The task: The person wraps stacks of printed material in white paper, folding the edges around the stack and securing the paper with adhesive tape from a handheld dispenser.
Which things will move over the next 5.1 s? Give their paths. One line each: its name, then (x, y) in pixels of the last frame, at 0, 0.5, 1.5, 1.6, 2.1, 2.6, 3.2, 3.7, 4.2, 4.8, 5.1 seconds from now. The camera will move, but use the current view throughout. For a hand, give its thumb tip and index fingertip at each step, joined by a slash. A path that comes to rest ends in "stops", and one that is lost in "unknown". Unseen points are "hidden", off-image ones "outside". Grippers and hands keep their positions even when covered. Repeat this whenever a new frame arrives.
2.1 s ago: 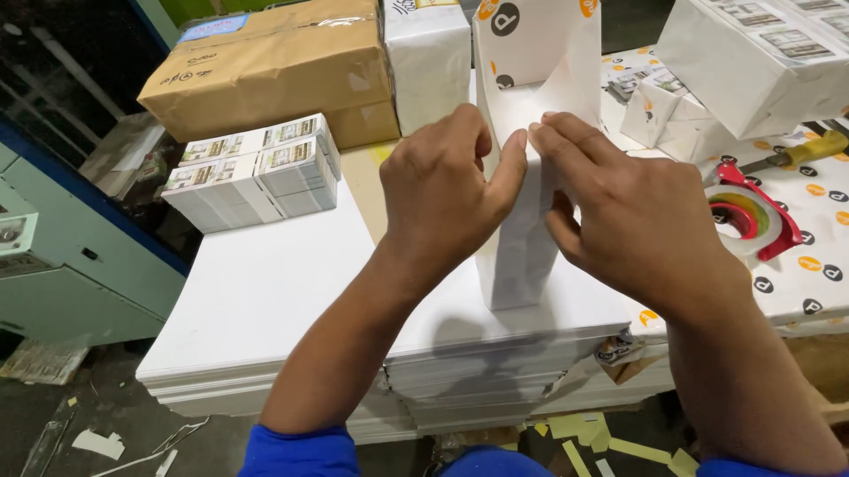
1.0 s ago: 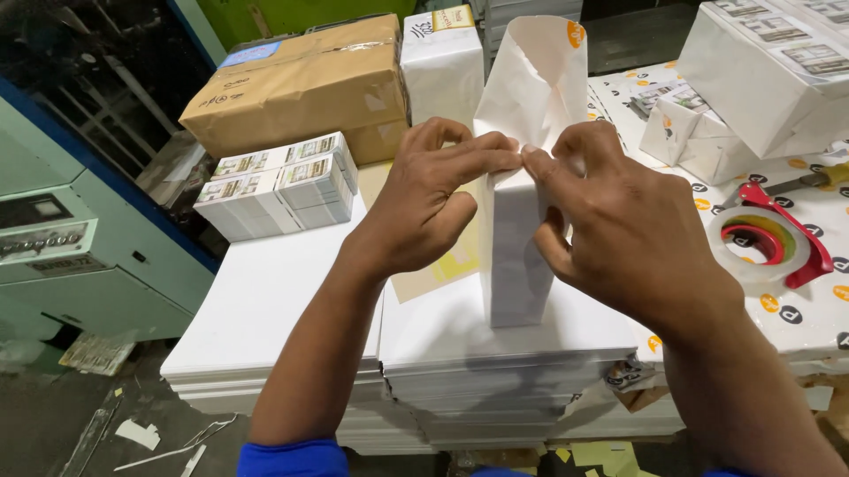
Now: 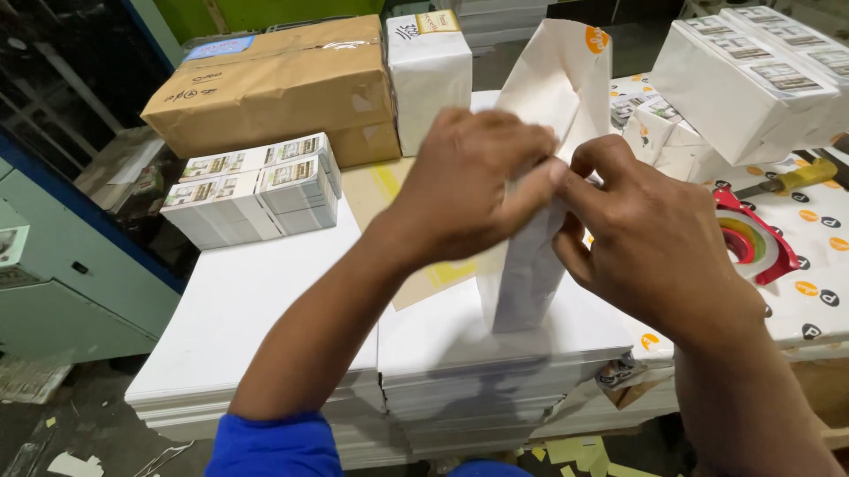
white paper-wrapped package: (527, 238) (542, 235) (541, 236) (540, 234) (545, 236) (542, 225) (534, 227) (522, 224) (517, 232) stops
left hand: (557, 165)/(547, 148) (535, 224)/(551, 153) (525, 227)/(534, 179) (526, 225)/(532, 180) (542, 226)/(545, 162) (537, 120)/(553, 83) (554, 125)/(573, 108) (557, 129)/(580, 122) (560, 147)/(586, 126) (563, 116)/(589, 98) (552, 81)/(559, 77)
right hand: (565, 225)/(550, 167) (563, 201)/(576, 135) (545, 242)/(544, 164) (546, 243)/(546, 164) (555, 241)/(545, 167) (539, 237)/(574, 123) (523, 218)/(585, 102) (517, 228)/(567, 108) (516, 237)/(578, 124) (507, 255)/(544, 155) (501, 251)/(533, 157)

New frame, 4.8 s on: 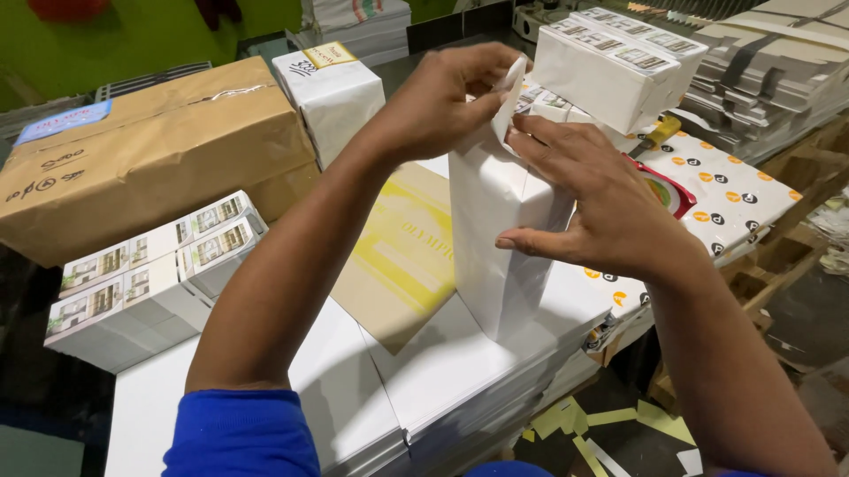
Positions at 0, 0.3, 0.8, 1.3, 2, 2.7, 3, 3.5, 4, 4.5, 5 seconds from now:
white paper-wrapped package: (507, 225) (502, 225) (522, 226) (549, 211) (531, 212) (535, 212) (539, 215) (545, 213) (538, 207) (523, 221) (514, 217)
left hand: (506, 97)/(523, 74) (484, 66)/(487, 61) (488, 150)/(460, 126) (549, 212)/(515, 164) (546, 211)/(521, 153) (553, 209)/(519, 156) (555, 209)/(514, 157) (563, 211)/(525, 155) (510, 175)/(486, 116) (514, 169)/(537, 113) (527, 179)/(531, 129)
right hand: (506, 247)/(509, 139) (500, 245)/(501, 144) (569, 208)/(543, 126) (580, 194)/(529, 156) (512, 109)/(473, 90) (469, 111)/(455, 111) (477, 106)/(456, 86) (477, 138)/(461, 133) (523, 136)/(506, 112) (551, 145)/(538, 112) (544, 133)/(545, 126)

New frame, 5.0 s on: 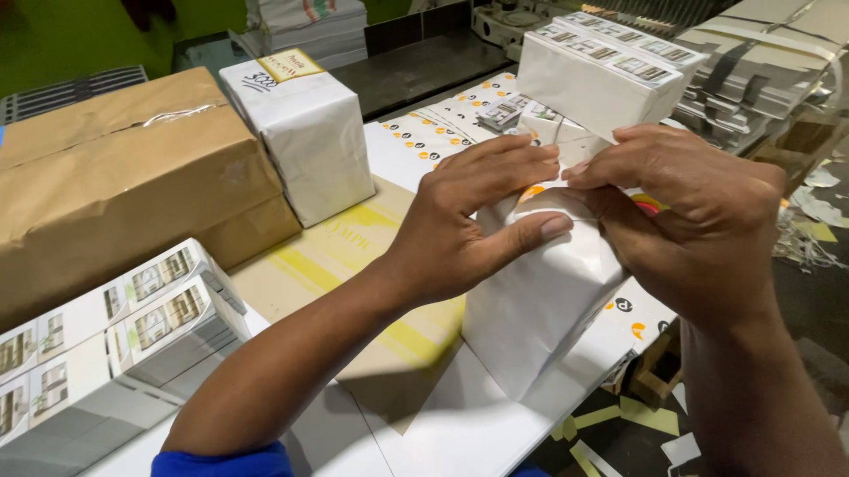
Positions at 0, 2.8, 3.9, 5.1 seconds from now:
white paper-wrapped package: (541, 285) (617, 306) (579, 324) (643, 308)
left hand: (552, 234)/(553, 173) (562, 283)/(595, 222) (577, 308)/(610, 220) (588, 304)/(629, 223)
right hand: (575, 180)/(580, 174) (590, 312)/(683, 206) (593, 330)/(637, 256) outside/(607, 405)

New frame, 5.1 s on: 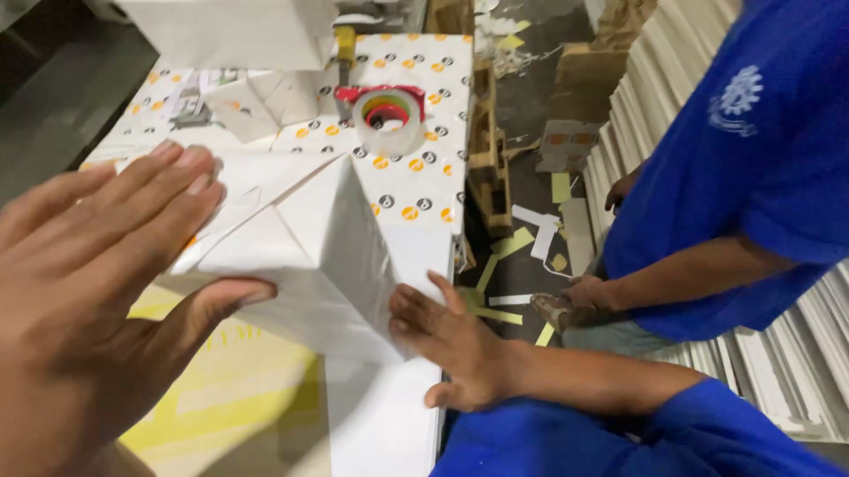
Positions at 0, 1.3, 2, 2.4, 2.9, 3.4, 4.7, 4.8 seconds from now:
white paper-wrapped package: (305, 252) (297, 232) (279, 265) (264, 278) (296, 269) (307, 286) (288, 343) (290, 339)
red tape dispenser with clear tape: (387, 114) (391, 116) (517, 144) (509, 124) outside (183, 11) (340, 28) (321, 25)
left hand: (261, 288)/(208, 191) (273, 255)/(195, 158) (260, 256)/(193, 191) (240, 264)/(176, 202) (299, 298)/(186, 201) (312, 303)/(205, 204) (282, 287)/(165, 242) (282, 287)/(166, 248)
right hand: (424, 408)/(397, 320) (408, 134)/(420, 111) (556, 141)/(532, 122) (590, 130)/(585, 57) outside outside outside outside

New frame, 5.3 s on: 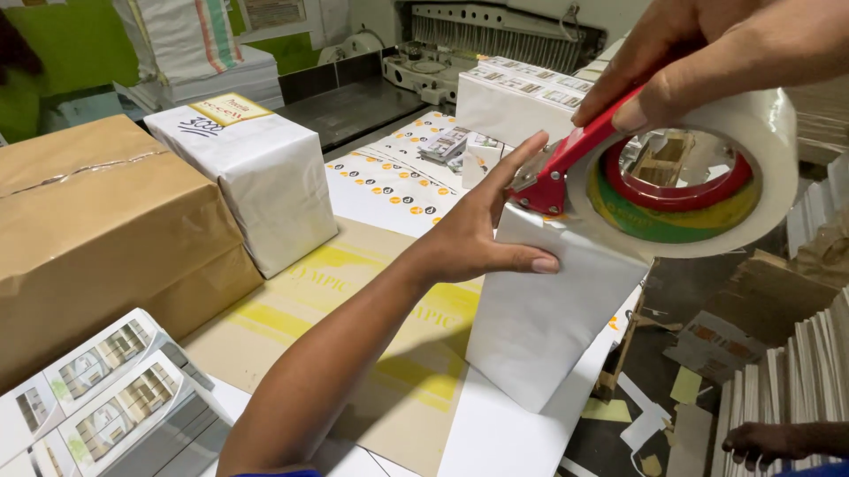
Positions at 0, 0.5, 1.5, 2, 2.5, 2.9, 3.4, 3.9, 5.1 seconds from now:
white paper-wrapped package: (547, 298) (543, 290) (561, 305) (605, 307) (534, 262) (548, 316) (586, 273) (511, 290) (511, 290)
red tape dispenser with clear tape: (666, 172) (706, 179) (804, 247) (829, 303) (752, 429) outside outside (820, 471) (765, 462)
left hand: (552, 271)/(544, 138) (544, 271)/(546, 136) (603, 307)/(587, 192) (680, 347)/(672, 221) (643, 345)/(622, 291) (616, 275)/(609, 172) (577, 283)/(580, 173) (516, 360)/(501, 312) (565, 237)/(546, 263)
right hand: (620, 125)/(600, 112) (697, 143)/(643, 121) outside/(800, 164) outside/(747, 247) outside/(733, 424) outside/(713, 457) outside/(751, 476) outside/(827, 447) outside/(818, 458)

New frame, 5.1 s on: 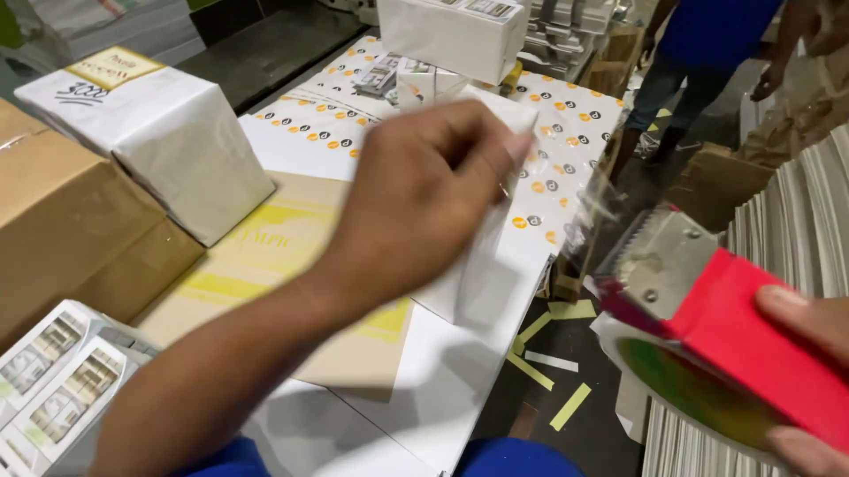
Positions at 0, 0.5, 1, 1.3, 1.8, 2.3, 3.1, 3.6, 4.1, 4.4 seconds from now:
white paper-wrapped package: (484, 232) (484, 232) (484, 232) (484, 232) (483, 223) (477, 232) (456, 245) (302, 336) (322, 339) (298, 360)
red tape dispenser with clear tape: (730, 344) (722, 195) (708, 219) (649, 258) (579, 254) (643, 213) (674, 458) (662, 312) (517, 155) (496, 157)
left hand: (521, 142)/(505, 174) (445, 48)/(432, 86) (433, 97)/(419, 134) (429, 126)/(415, 161) (531, 255)/(519, 160) (502, 222)/(509, 172) (531, 163)/(484, 138) (205, 399)/(194, 275) (258, 427)/(207, 345) (460, 349)/(414, 255)
right hand: (770, 459)/(779, 335) (749, 211)/(716, 128) (709, 241)/(670, 163) (676, 275)/(641, 197) (604, 292)/(598, 214) (583, 215)/(559, 170) outside/(641, 428) (677, 351)/(661, 289) (528, 188)/(532, 150) (490, 198)/(484, 173)

